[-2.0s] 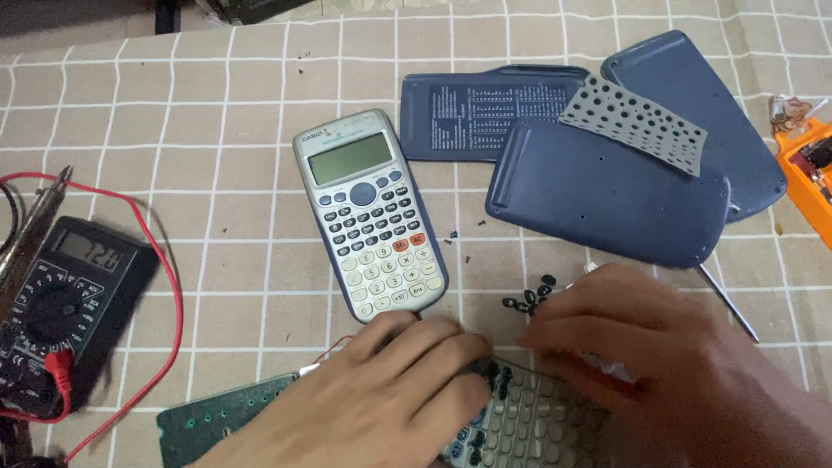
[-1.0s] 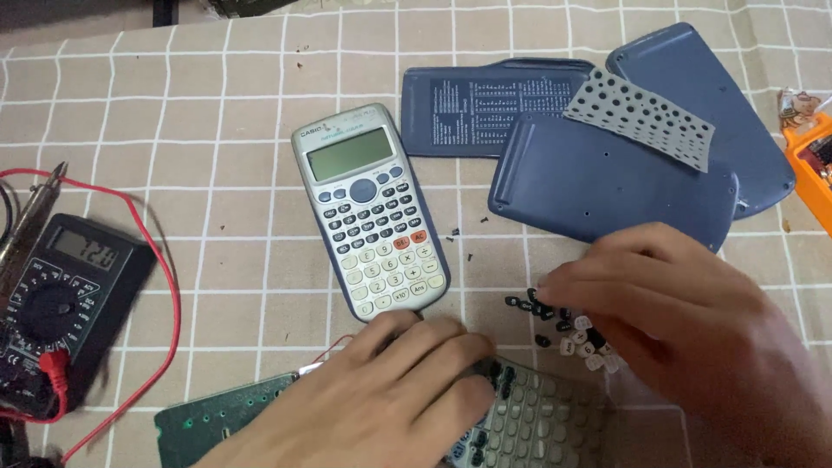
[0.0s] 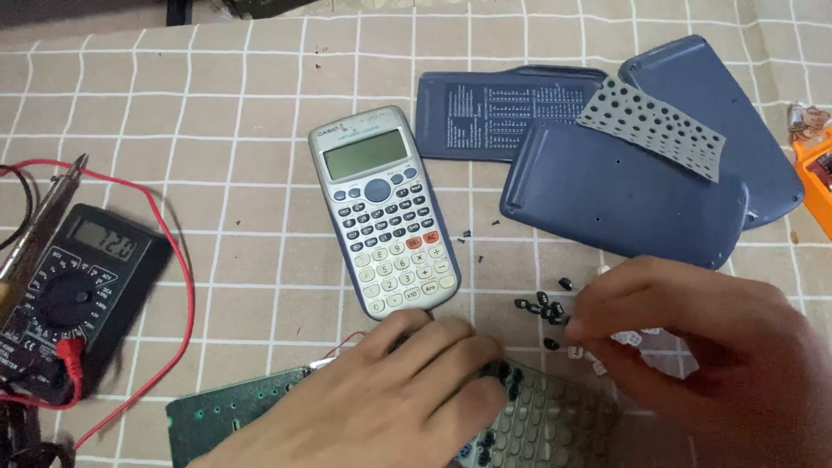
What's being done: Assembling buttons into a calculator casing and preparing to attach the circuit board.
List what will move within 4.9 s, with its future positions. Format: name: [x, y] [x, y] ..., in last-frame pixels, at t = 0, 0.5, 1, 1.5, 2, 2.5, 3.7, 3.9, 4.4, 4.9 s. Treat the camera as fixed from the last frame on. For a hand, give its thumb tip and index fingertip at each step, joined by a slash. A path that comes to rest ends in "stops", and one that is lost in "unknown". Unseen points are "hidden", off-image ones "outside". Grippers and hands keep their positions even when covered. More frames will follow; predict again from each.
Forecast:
grey calculator front casing: [523, 419] [520, 419] [521, 421] [517, 417] [511, 428] [505, 421] [519, 416] stops
small black calculator button: [567, 335] [556, 373] [558, 387] [529, 389] hidden hidden hidden hidden hidden hidden
left hand: [494, 436]/[489, 392] [493, 447]/[486, 396] [498, 461]/[485, 400] [463, 453]/[489, 385] outside/[482, 395] [475, 454]/[482, 393] outside/[490, 400] [477, 443]/[480, 398] [495, 458]/[484, 402] [504, 459]/[489, 400]
right hand: [588, 339]/[566, 338] [567, 382]/[562, 364] [566, 377]/[567, 388] [554, 395]/[530, 385] outside/[501, 401] [549, 456]/[513, 410] [657, 292]/[649, 271] [612, 306]/[598, 296] [587, 300]/[569, 296] [604, 302]/[591, 295]

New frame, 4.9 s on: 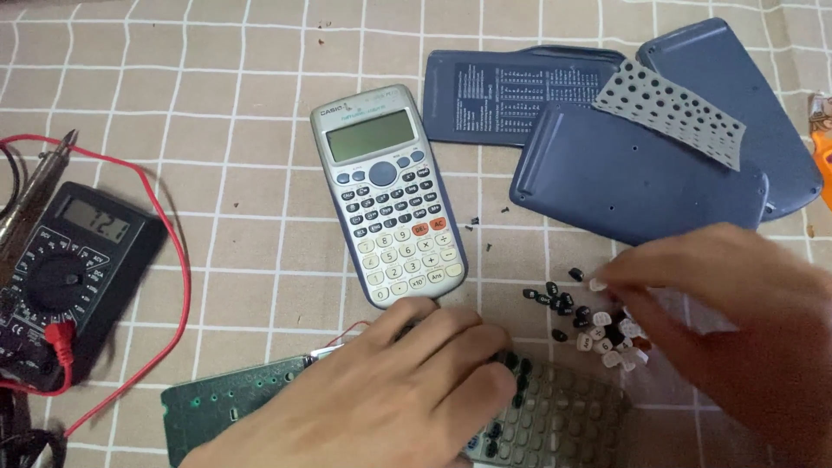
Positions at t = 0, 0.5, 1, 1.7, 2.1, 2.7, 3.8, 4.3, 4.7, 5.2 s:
left hand: [509, 453]/[493, 393] [499, 411]/[492, 385] [503, 432]/[492, 388] [503, 426]/[502, 384] [507, 440]/[500, 386] [511, 449]/[497, 385] [488, 412]/[490, 386] [504, 419]/[498, 382] [503, 430]/[492, 387] [494, 416]/[492, 385]
right hand: [613, 294]/[599, 287] [589, 323]/[574, 310] [593, 304]/[570, 284] [605, 289]/[586, 269] [588, 301]/[575, 279] [586, 320]/[576, 289] [603, 273]/[585, 264] [619, 324]/[578, 291] [623, 313]/[577, 288] [617, 314]/[576, 286]

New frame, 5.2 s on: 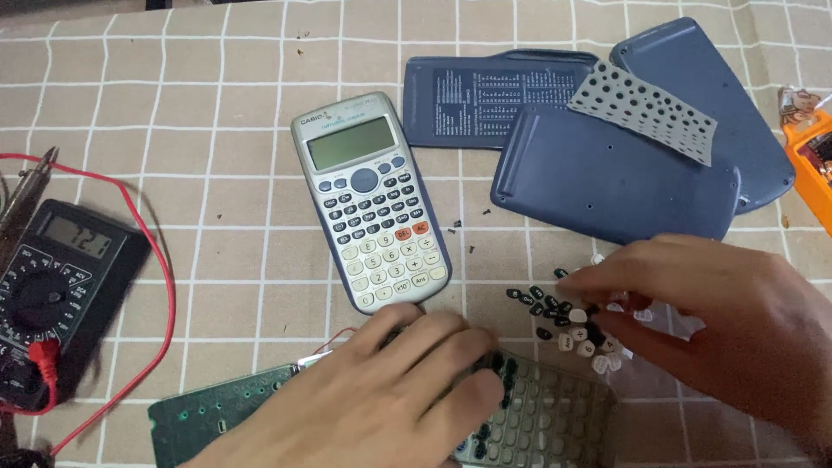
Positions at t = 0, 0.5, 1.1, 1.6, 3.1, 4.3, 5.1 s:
left hand: [481, 417]/[479, 386] [493, 436]/[483, 386] [493, 441]/[480, 388] [491, 430]/[481, 385] [489, 421]/[481, 388] [492, 428]/[484, 387] [494, 458]/[485, 394]
right hand: [602, 311]/[560, 285] [596, 308]/[573, 282] [594, 311]/[571, 277] [597, 341]/[569, 318] [598, 341]/[564, 293] [611, 366]/[562, 318] [583, 383]/[558, 347]

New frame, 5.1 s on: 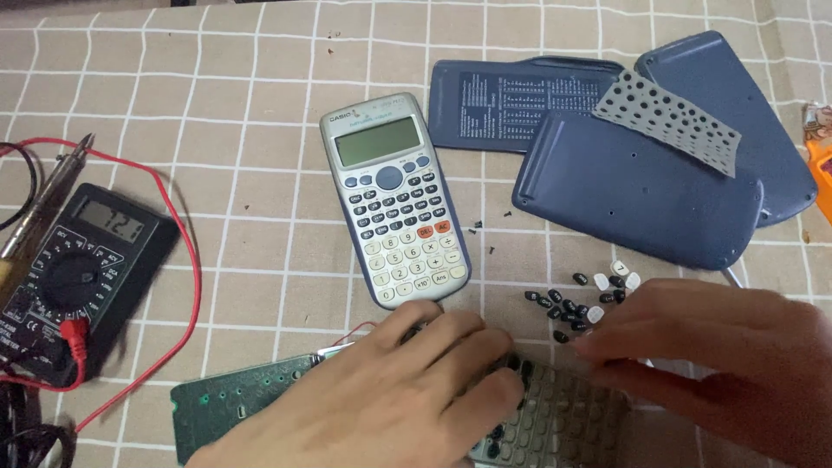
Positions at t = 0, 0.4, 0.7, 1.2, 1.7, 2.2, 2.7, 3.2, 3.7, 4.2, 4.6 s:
small black calculator button: hidden [610, 356] [576, 402] [552, 408] [548, 405] [544, 403] [540, 400] hidden hidden hidden hidden
left hand: [512, 454]/[503, 392] [513, 455]/[504, 393] [513, 462]/[502, 392] [502, 450]/[506, 392] [489, 441]/[501, 381] [485, 443]/[504, 381] [481, 440]/[500, 376] [479, 442]/[504, 377] [470, 432]/[501, 378] [468, 434]/[499, 383] [463, 428]/[502, 382]
right hand: [600, 386]/[576, 349] [613, 364]/[607, 318] [573, 392]/[584, 388] [562, 427]/[546, 392] [547, 434]/[529, 416] [520, 448]/[494, 409] [555, 408]/[543, 389] [557, 403]/[537, 376] [557, 414]/[534, 387] [554, 416]/[527, 382] [557, 406]/[547, 393]

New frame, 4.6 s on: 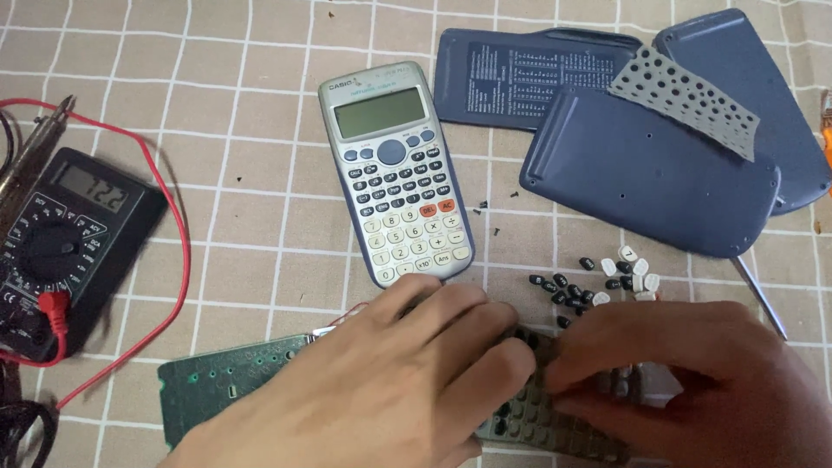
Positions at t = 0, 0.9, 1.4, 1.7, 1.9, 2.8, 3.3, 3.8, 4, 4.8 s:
grey calculator front casing: [528, 393] [519, 398] [517, 398] [520, 395] [532, 395] [535, 421] [524, 395] [521, 365] stops
small black calculator button: hidden hidden hidden hidden hidden hidden [574, 352] [551, 382] [541, 380] [529, 373]
left hand: [464, 416]/[507, 370] [470, 412]/[508, 359] [471, 416]/[511, 359] [473, 420]/[511, 359] [482, 427]/[517, 369] outside/[496, 419] [463, 422]/[492, 370] [472, 420]/[497, 345] [469, 423]/[492, 343] [484, 428]/[499, 346]
right hand: [560, 395]/[551, 382] [549, 421]/[521, 391] [554, 424]/[528, 401] [553, 430]/[526, 393] [563, 381]/[538, 347] [544, 378]/[504, 332] [571, 369]/[574, 305] [552, 397]/[551, 338] [542, 398]/[536, 352] [543, 395]/[528, 347]

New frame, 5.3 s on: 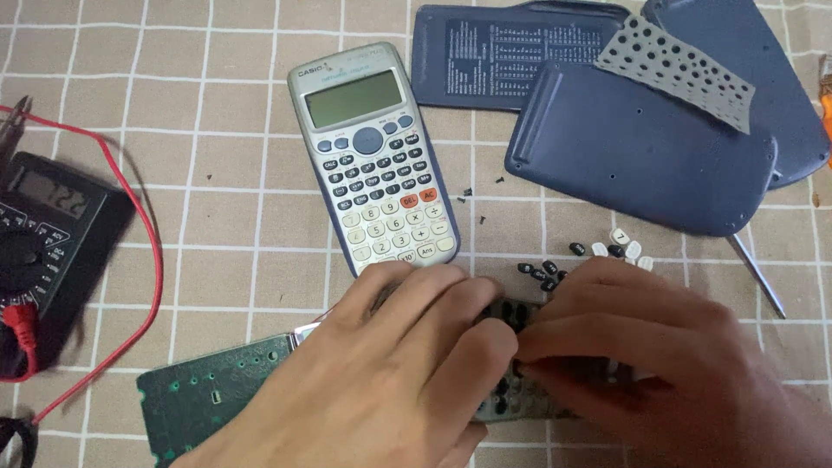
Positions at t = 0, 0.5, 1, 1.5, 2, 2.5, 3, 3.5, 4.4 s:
left hand: [468, 406]/[486, 346] [465, 402]/[488, 348] [466, 401]/[492, 347] [473, 395]/[494, 343] [503, 391]/[491, 348] [527, 419]/[495, 350] [477, 423]/[476, 331] [483, 429]/[478, 329] [462, 419]/[483, 350]
right hand: [523, 371]/[520, 351] [521, 371]/[520, 352] [514, 386]/[507, 349] [518, 388]/[511, 354] [513, 392]/[504, 346] [513, 413]/[498, 365] [529, 461]/[512, 388] [554, 429]/[529, 367] [650, 274]/[659, 246]

